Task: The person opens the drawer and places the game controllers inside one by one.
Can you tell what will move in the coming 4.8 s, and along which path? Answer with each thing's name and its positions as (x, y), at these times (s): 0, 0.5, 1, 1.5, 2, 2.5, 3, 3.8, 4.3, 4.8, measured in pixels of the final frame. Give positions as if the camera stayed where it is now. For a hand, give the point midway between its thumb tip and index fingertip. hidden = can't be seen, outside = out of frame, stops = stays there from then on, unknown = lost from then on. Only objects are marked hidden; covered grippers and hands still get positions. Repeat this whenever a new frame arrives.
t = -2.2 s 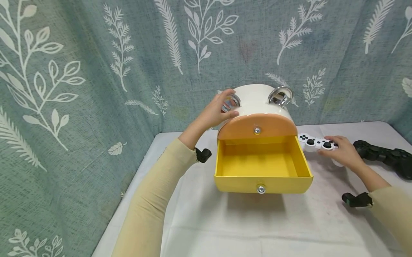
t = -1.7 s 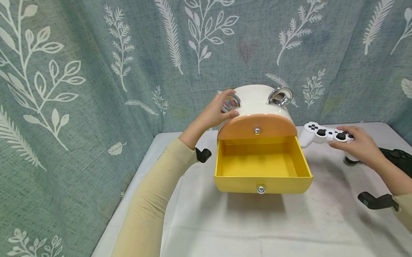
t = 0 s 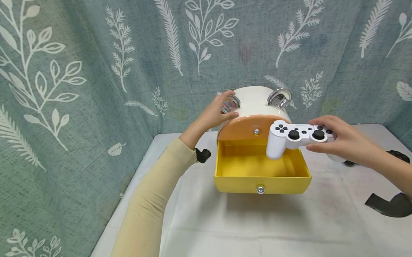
white game controller: (305, 135) (279, 143) (265, 151) (258, 156) stops
right hand: (299, 135) (274, 143) (261, 152) (256, 157) (253, 161) (252, 162) (253, 161) (258, 155) (260, 161) (258, 183)

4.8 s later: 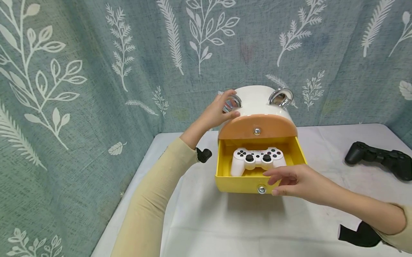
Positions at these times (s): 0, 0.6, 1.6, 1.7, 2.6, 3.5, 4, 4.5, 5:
yellow drawer: (261, 172) (261, 172) (261, 170) (261, 168) (258, 153) (256, 147) stops
right hand: (259, 183) (250, 194) (249, 189) (249, 186) (244, 162) (244, 149) (245, 150) (248, 144) (246, 132)

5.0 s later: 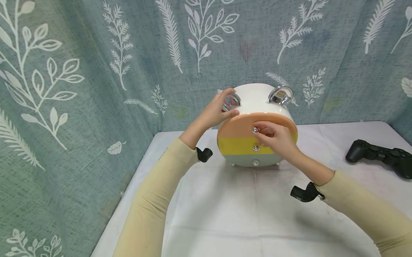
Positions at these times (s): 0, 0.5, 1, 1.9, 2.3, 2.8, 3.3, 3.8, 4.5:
orange drawer: (256, 126) (256, 127) (256, 128) (257, 136) (259, 143) (261, 148) stops
right hand: (245, 131) (244, 129) (243, 130) (246, 146) (248, 159) (250, 172) (251, 174) (263, 170) (327, 128)

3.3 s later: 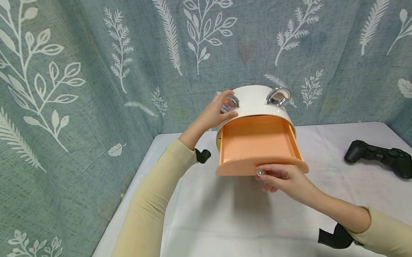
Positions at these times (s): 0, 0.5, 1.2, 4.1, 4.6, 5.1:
black game controller: (378, 153) (378, 153) (378, 153) hidden hidden (354, 123)
right hand: (249, 174) (261, 170) (324, 129) unknown

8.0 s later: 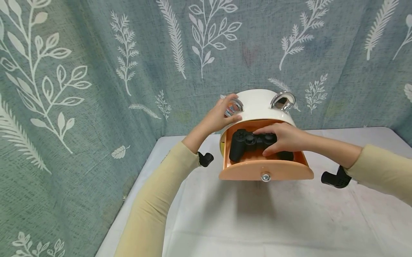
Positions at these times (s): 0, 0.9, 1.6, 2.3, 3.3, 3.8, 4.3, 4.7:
orange drawer: (264, 156) (264, 156) (264, 156) (264, 156) (264, 156) (264, 154) (262, 150) (261, 146)
right hand: (250, 144) (250, 140) (252, 138) (265, 141) (257, 183) (251, 179) (250, 167) (249, 157)

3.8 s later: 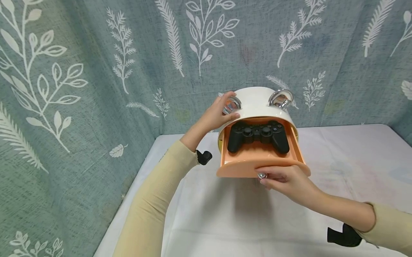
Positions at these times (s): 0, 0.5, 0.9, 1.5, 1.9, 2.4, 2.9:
orange drawer: (261, 152) (260, 148) (259, 144) (257, 138) (257, 134) (257, 130) (257, 130)
right hand: (249, 177) (248, 165) (247, 155) (245, 144) (245, 139) (245, 135) (245, 135)

